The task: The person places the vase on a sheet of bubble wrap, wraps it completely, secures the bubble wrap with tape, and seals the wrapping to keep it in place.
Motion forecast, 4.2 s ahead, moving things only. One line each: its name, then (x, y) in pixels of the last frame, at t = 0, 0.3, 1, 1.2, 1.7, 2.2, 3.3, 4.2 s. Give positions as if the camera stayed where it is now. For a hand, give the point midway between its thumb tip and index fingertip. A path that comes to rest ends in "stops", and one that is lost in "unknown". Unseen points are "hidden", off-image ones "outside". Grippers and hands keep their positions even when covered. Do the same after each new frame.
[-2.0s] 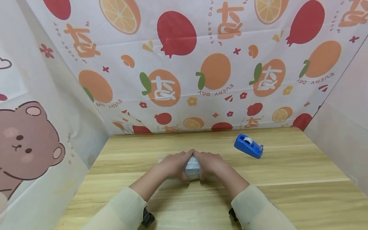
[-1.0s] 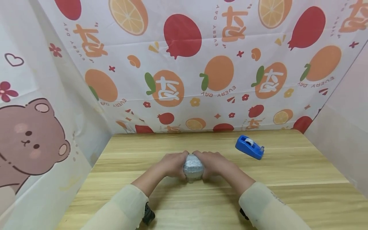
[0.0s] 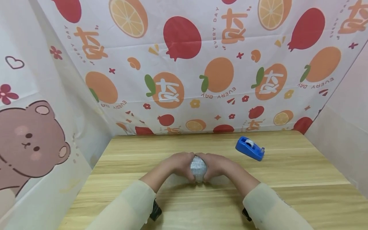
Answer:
left hand: (185, 173) (185, 170) (185, 173) (186, 173) (184, 177) (187, 176) (187, 163) (181, 168)

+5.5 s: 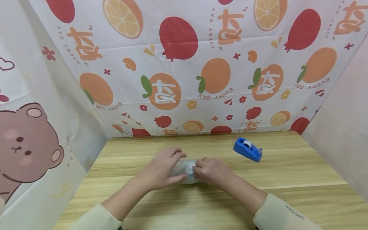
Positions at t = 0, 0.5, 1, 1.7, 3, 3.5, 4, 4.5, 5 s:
vase in bubble wrap: (186, 172) (195, 172) (197, 171) (195, 171) hidden (195, 171) stops
left hand: (176, 168) (188, 168) (186, 173) (185, 173) unknown
right hand: (183, 174) (188, 171) (204, 164) (247, 145) (245, 150) (247, 151) (250, 156) (251, 159) (250, 160)

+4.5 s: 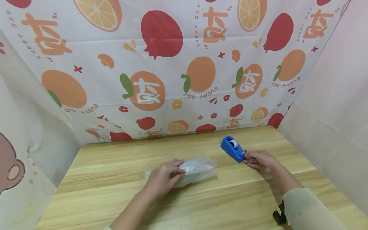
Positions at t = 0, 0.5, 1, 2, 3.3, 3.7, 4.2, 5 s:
strip of clear tape: (245, 155) (248, 159) (247, 160) (192, 170) (185, 170) (187, 173) (187, 173) (182, 169)
right hand: (236, 156) (235, 156) (237, 159) (181, 172) (178, 174) (180, 180) (181, 182) (173, 173)

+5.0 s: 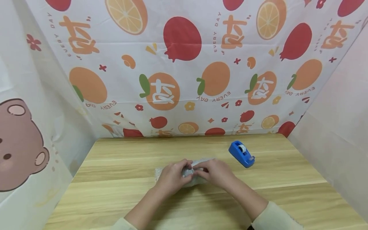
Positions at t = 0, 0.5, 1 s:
right hand: (183, 172) (187, 169) (206, 153)

